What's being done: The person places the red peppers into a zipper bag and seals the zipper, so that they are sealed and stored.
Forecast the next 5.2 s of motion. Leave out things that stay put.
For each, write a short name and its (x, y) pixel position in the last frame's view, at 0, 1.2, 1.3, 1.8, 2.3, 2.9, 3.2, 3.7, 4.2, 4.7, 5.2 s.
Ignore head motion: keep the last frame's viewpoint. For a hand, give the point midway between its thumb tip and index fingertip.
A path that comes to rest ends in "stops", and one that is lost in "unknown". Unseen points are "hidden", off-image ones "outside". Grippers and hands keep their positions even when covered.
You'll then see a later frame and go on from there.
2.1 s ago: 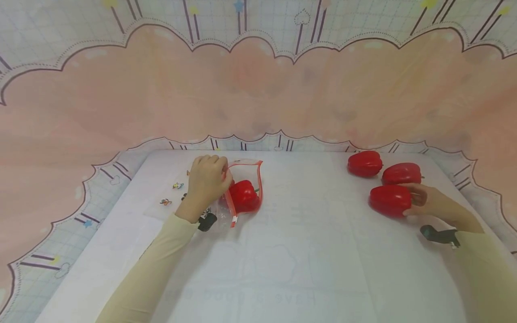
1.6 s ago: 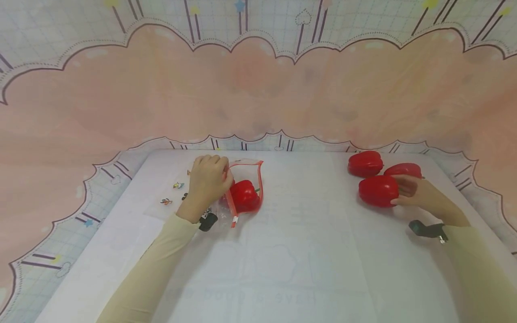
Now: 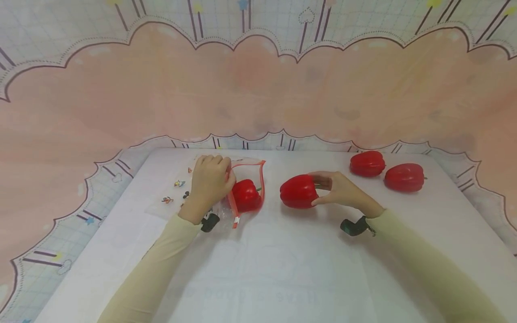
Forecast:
red bell pepper: (246, 196) (246, 196) (243, 194) (241, 190) (222, 185) (199, 179) (198, 177) (197, 175) (194, 173) stops
red bell pepper: (299, 192) (271, 202) (270, 200) (264, 193) (254, 196) (251, 186) (250, 184) (246, 188) (242, 187) (239, 194) (239, 195)
right hand: (303, 189) (272, 198) (272, 197) (266, 190) (257, 193) (255, 184) (253, 182) (250, 188) (244, 189) (245, 193) (255, 183)

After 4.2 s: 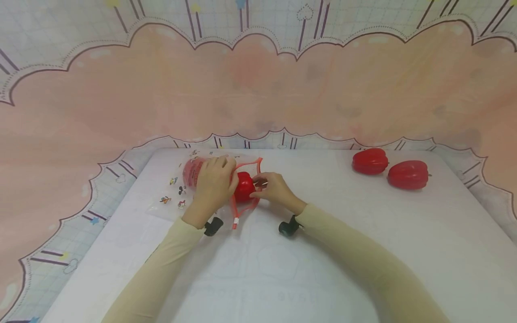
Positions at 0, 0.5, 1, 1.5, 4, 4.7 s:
right hand: (245, 188) (246, 192) (256, 182) (279, 173) (408, 157) (412, 163)

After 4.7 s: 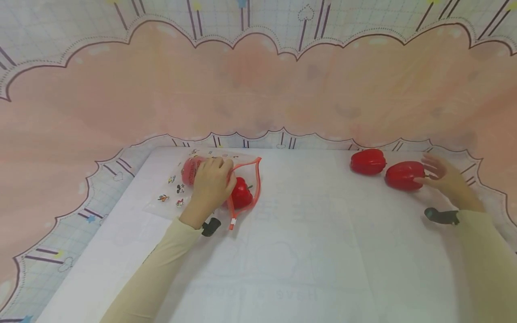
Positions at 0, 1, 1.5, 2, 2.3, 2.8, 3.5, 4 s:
red bell pepper: (405, 176) hidden hidden (402, 175) (396, 171) (372, 165) (320, 171) (293, 177)

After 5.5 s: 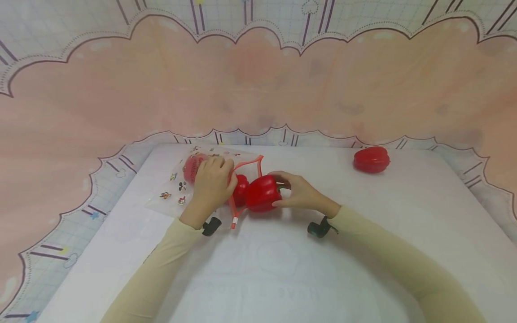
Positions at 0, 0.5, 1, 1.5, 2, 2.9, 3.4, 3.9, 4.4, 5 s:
red bell pepper: (239, 190) (238, 185) (236, 182) (214, 186) (191, 191) stops
red bell pepper: (263, 193) (263, 186) (258, 180) (249, 189) (258, 174) (247, 186) (244, 195) (241, 189) stops
right hand: (264, 190) (264, 183) (260, 178) (249, 185) (259, 173) (248, 183) (247, 188) (246, 183) (246, 182) (252, 179)

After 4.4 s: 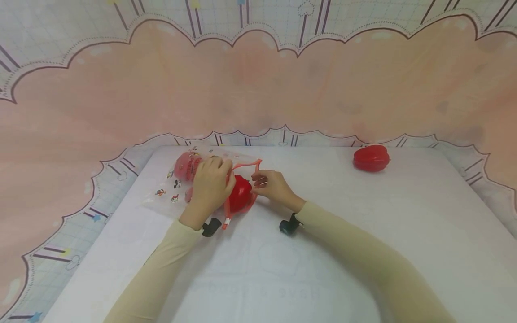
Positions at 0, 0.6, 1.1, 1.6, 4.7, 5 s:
right hand: (246, 184) (252, 181) (264, 173) (286, 162) (382, 152) (379, 154)

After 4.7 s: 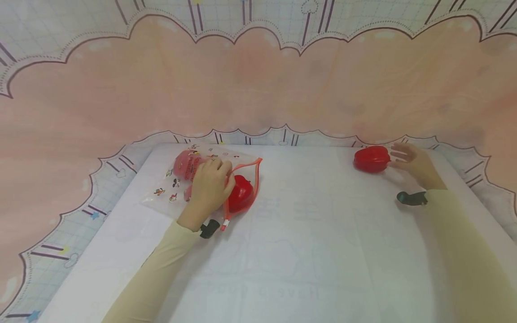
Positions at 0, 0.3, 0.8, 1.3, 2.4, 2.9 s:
right hand: (384, 152) (380, 155) (377, 156) (376, 158) (372, 158) (370, 159)

